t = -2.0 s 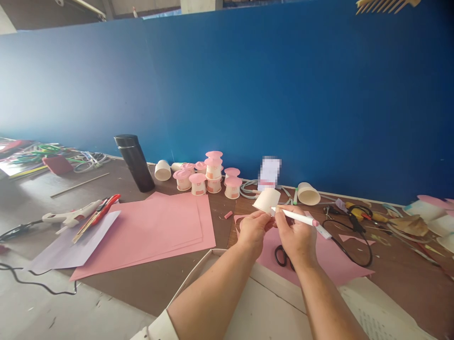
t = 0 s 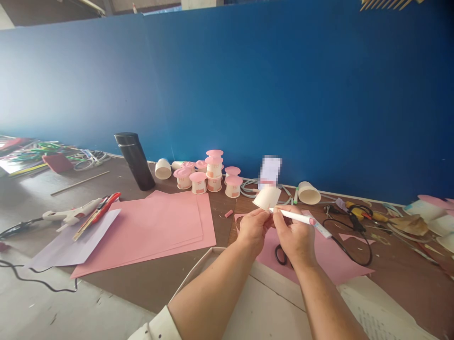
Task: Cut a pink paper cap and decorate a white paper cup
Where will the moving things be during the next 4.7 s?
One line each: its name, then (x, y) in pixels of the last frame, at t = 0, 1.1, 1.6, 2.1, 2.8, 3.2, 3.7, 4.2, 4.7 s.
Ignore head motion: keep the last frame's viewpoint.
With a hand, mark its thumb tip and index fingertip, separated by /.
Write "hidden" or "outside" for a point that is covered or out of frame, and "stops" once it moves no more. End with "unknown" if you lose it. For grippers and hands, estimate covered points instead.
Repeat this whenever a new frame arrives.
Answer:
white marker with pink end: (292, 215) (307, 217) (306, 218) (305, 217) stops
right hand: (277, 209)/(275, 211) (286, 207)/(286, 205) (285, 208)/(285, 205) stops

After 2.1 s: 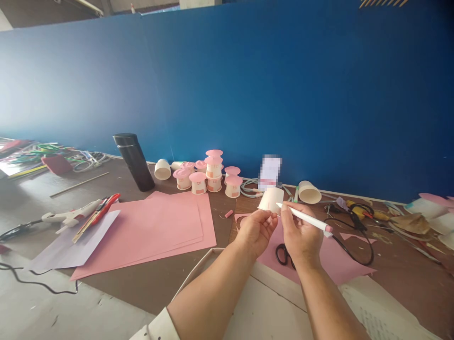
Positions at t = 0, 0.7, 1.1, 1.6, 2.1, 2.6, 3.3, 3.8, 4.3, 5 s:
left hand: (272, 211)/(268, 211) (274, 210)/(270, 211) (276, 212)/(272, 214) (279, 211)/(275, 213) (279, 211)/(279, 209) (279, 211)/(279, 207) (278, 212)/(276, 208) (277, 212)/(276, 207) (275, 212)/(273, 210) (271, 211)/(271, 210)

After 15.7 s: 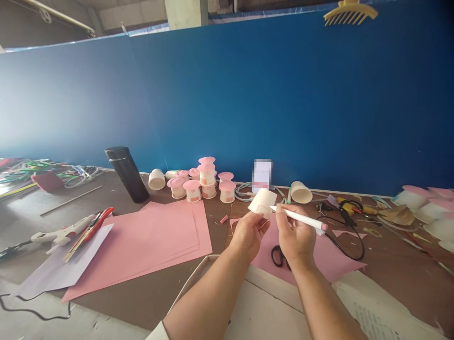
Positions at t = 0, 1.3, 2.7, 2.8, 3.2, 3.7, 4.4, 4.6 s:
left hand: (263, 214)/(263, 208) (271, 216)/(272, 209) (272, 215)/(273, 210) (272, 215)/(273, 210) (269, 215)/(269, 209) (266, 214)/(267, 208) (263, 213)/(264, 208) (262, 212)/(263, 208)

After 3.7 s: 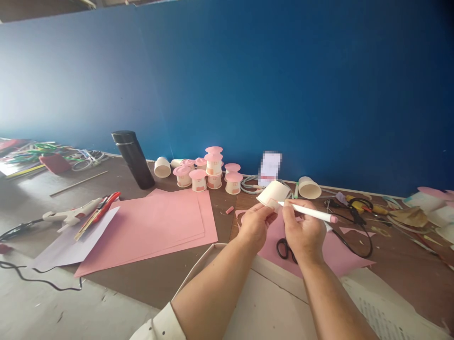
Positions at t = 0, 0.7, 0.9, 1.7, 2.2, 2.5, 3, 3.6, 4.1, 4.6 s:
white paper cup: (273, 195) (271, 195) (270, 195) (266, 193) (269, 194) (269, 192) (266, 187) (271, 190) stops
white marker with pink end: (308, 211) (307, 210) (308, 210) (320, 213) (311, 213) (312, 213) (309, 212) stops
left hand: (277, 207)/(277, 201) (273, 206)/(273, 201) (272, 205)/(272, 201) (266, 204)/(266, 198) (267, 202)/(269, 196) (261, 199)/(267, 197) (264, 198)/(265, 197) (270, 201)/(273, 201) (272, 203)/(274, 202) (273, 202)/(276, 203)
right hand: (287, 204)/(287, 203) (287, 203)/(287, 203) (287, 203)/(287, 204) (300, 199)/(299, 195) (290, 204)/(290, 198) (292, 203)/(291, 198) (290, 204)/(290, 198) (286, 204)/(285, 200) stops

